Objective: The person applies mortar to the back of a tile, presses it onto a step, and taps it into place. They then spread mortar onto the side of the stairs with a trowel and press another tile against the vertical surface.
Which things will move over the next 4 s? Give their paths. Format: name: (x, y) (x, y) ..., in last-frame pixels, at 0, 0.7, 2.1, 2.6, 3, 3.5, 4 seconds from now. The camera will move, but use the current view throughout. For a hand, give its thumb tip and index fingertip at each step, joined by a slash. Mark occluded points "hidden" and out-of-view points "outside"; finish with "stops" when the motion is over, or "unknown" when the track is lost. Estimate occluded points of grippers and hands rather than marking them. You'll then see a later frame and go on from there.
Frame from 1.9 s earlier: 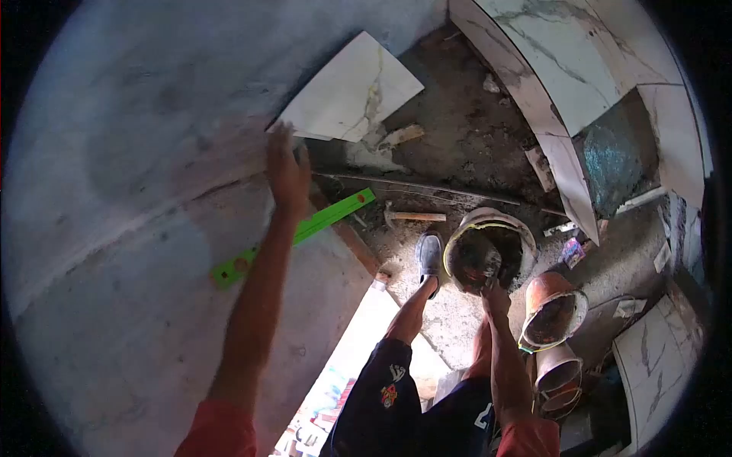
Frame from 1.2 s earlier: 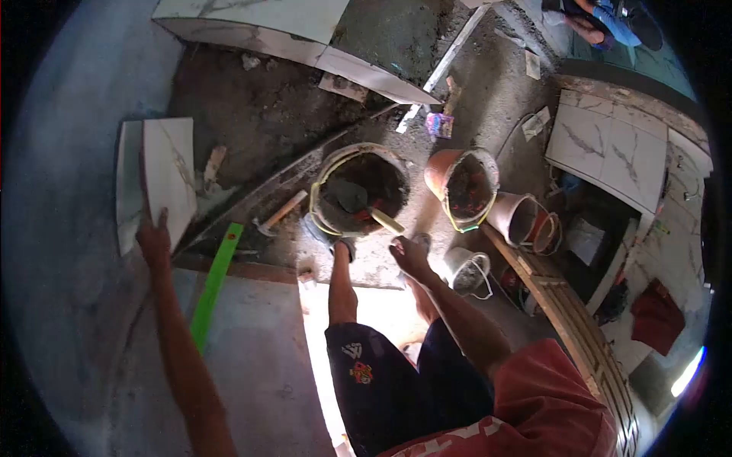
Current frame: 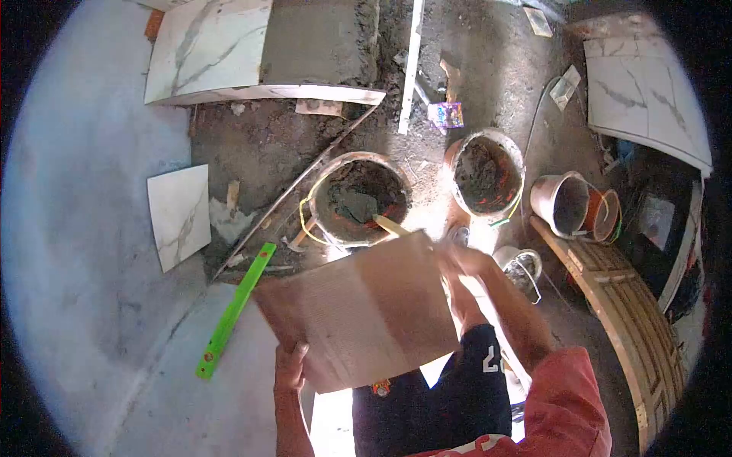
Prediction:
white marble-pattern tile with brown back: (357, 311) (331, 301) (429, 254) (417, 256) (402, 268) (398, 274) (397, 272)
wooden-handled trowel: (366, 210) (446, 208) (474, 185) (474, 148) (452, 179) (447, 176) (458, 150)
left hand: (305, 343)/(299, 331) (291, 349)/(285, 344) (398, 306)/(384, 312) (387, 309)/(376, 320) (377, 318)/(367, 323) (372, 322)/(361, 325) (373, 322)/(364, 326)
right hand: (431, 261)/(421, 250) (463, 245)/(470, 228) (475, 201)/(476, 197) (483, 169)/(487, 166) (462, 198)/(464, 194) (459, 196)/(466, 196) (467, 169)/(468, 165)

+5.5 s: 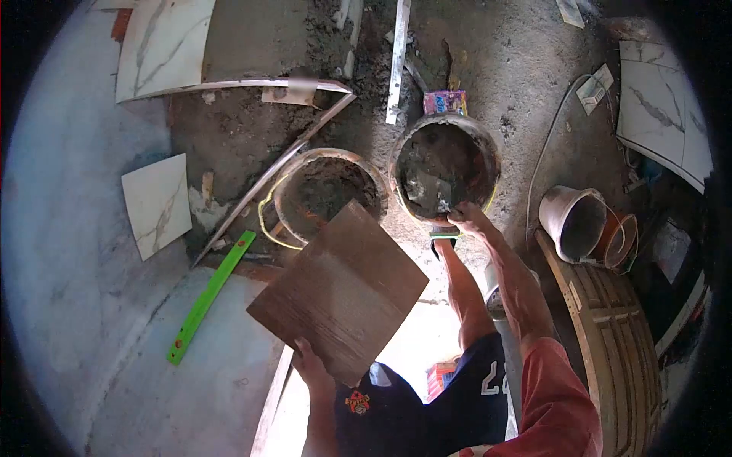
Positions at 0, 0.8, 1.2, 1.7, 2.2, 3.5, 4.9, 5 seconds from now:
white marble-pattern tile with brown back: (339, 292) (352, 372) outside hidden outside hidden hidden hidden
wooden-handled trowel: (435, 194) outside hidden hidden hidden hidden hidden hidden
left hand: (299, 336)/(307, 336) (241, 397)/(271, 358) outside/(164, 456) outside outside outside unknown
right hand: (446, 217)/(454, 217) outside unknown

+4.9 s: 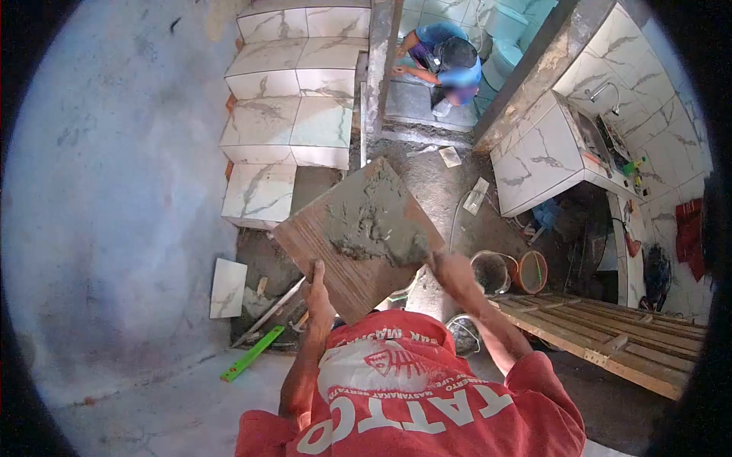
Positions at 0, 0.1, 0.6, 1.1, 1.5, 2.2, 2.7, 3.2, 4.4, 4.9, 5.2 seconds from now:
white marble-pattern tile with brown back: (359, 240) (359, 241) (352, 237) (350, 241) (348, 246) (344, 234) (364, 251) (365, 244) (344, 237) (328, 233) (329, 229)
wooden-handled trowel: (407, 244) (431, 221) (398, 248) (411, 219) (403, 202) (393, 291) (358, 213) (344, 209) (408, 259) (430, 269) (377, 254)
left hand: (318, 263)/(322, 262) (317, 264)/(321, 261) (317, 265)/(320, 264) (307, 269)/(308, 265) (305, 275)/(307, 269) (301, 238)/(312, 240) (308, 250)/(326, 268) (318, 243)/(324, 267) (288, 237)/(304, 243) (272, 253)/(288, 249) (271, 256)/(285, 251)
right hand: (429, 256)/(439, 261) (447, 241)/(455, 247) (417, 267)/(427, 274) (442, 233)/(450, 239) (432, 219)/(438, 228) (419, 294)/(426, 294) (387, 216)/(402, 215) (378, 199)/(390, 196) (434, 270)/(448, 270) (447, 282)/(457, 286) (410, 270)/(423, 273)

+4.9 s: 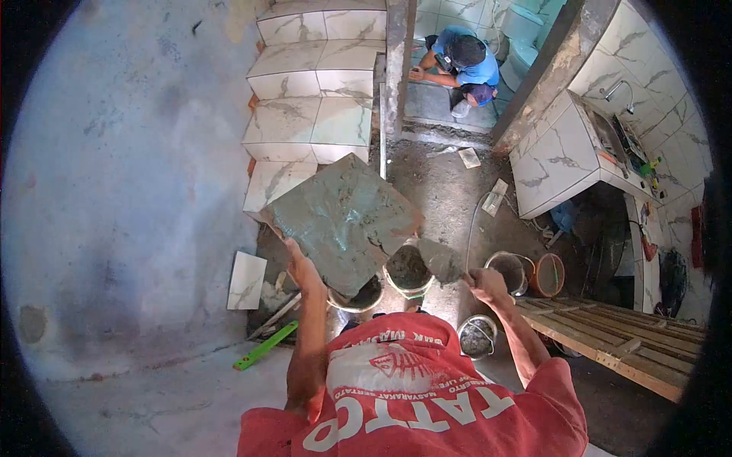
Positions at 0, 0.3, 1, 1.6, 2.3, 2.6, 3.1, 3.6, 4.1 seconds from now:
white marble-pattern tile with brown back: (343, 223) (344, 218) (336, 225) (341, 241) (331, 249) (323, 249) (302, 234) (285, 241) (274, 240)
wooden-handled trowel: (443, 262) (391, 245) (449, 223) (392, 202) (407, 172) (373, 195) (382, 240) (390, 258) (373, 262)
left hand: (288, 239)/(305, 238) (288, 241)/(302, 238) (274, 256)/(284, 250) (275, 258)/(290, 254) (267, 265)/(280, 262) (261, 262)/(275, 260) (246, 262)/(262, 258) (242, 261)/(255, 260) (236, 260)/(256, 264)
right hand: (459, 275)/(469, 280) (422, 261)/(435, 265) (465, 239)/(474, 246) (429, 218)/(442, 219) (429, 190)/(441, 196) (403, 211)/(415, 216) (406, 256)/(417, 263) (395, 277)/(403, 286) (381, 277)/(394, 280)

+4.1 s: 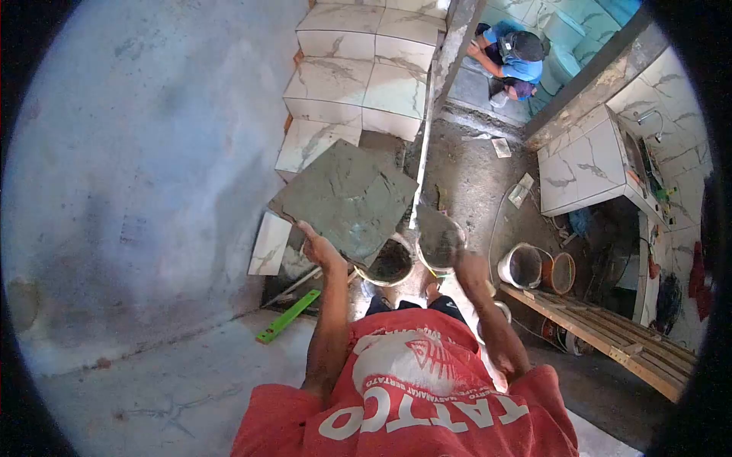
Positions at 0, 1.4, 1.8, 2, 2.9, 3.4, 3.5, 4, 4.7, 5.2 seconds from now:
white marble-pattern tile with brown back: (344, 202) (373, 235) (344, 237) (342, 239) (393, 193) (401, 192) (399, 192) (350, 227) (356, 221) (364, 120)
wooden-handled trowel: (440, 236) (432, 163) (454, 262) (443, 271) (443, 235) (420, 226) (406, 245) (439, 265) (444, 249) (447, 239)
left hand: (300, 222)/(315, 227) (332, 234)/(340, 254) (299, 243)/(306, 250) (300, 244)/(302, 252) (363, 199)/(358, 205) (371, 197)/(364, 202) (368, 197)/(362, 204) (320, 236)/(315, 243) (282, 236)/(294, 235) (255, 142)/(289, 140)
right hand: (449, 253)/(458, 257) (448, 187)/(458, 192) (461, 263)/(457, 266) (447, 265)/(446, 271) (471, 263)/(471, 260) (465, 256)/(466, 253) (470, 271)/(470, 265) (443, 276)/(451, 278) (438, 224)/(451, 205) (519, 123)/(517, 95)

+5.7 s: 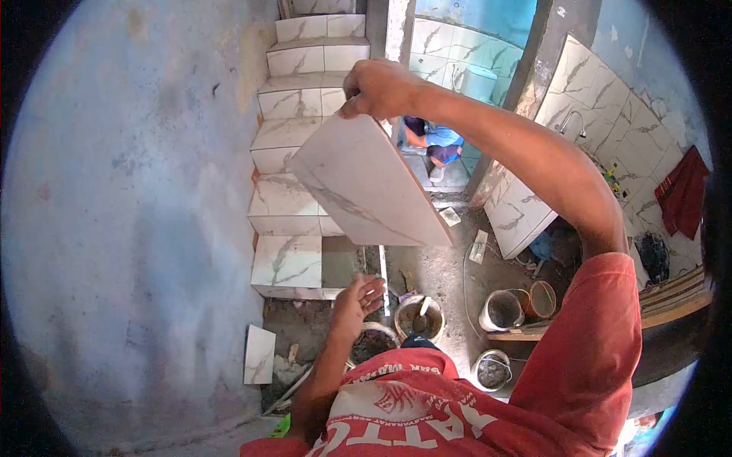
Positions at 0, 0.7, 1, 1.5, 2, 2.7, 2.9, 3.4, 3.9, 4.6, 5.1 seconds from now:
white marble-pattern tile with brown back: (366, 185) (361, 228) (375, 251) (384, 249) (374, 256) (348, 263) stops
left hand: (356, 275)/(373, 278) (358, 293)/(376, 297) (362, 314)/(381, 323) (365, 287)/(377, 297) (354, 290)/(357, 294) (332, 284)/(331, 285) (328, 284)/(327, 284) (328, 286)/(327, 286) (328, 285)/(329, 287) (330, 287)/(325, 286) (321, 289)/(322, 291)
right hand: (346, 115)/(362, 107) (376, 161)/(391, 166) (396, 211)/(403, 217) (406, 239)/(411, 245) (400, 249)/(402, 255) (381, 283)/(379, 287) (376, 283)/(374, 285) (374, 283)/(372, 285) (374, 284)/(373, 285) stops

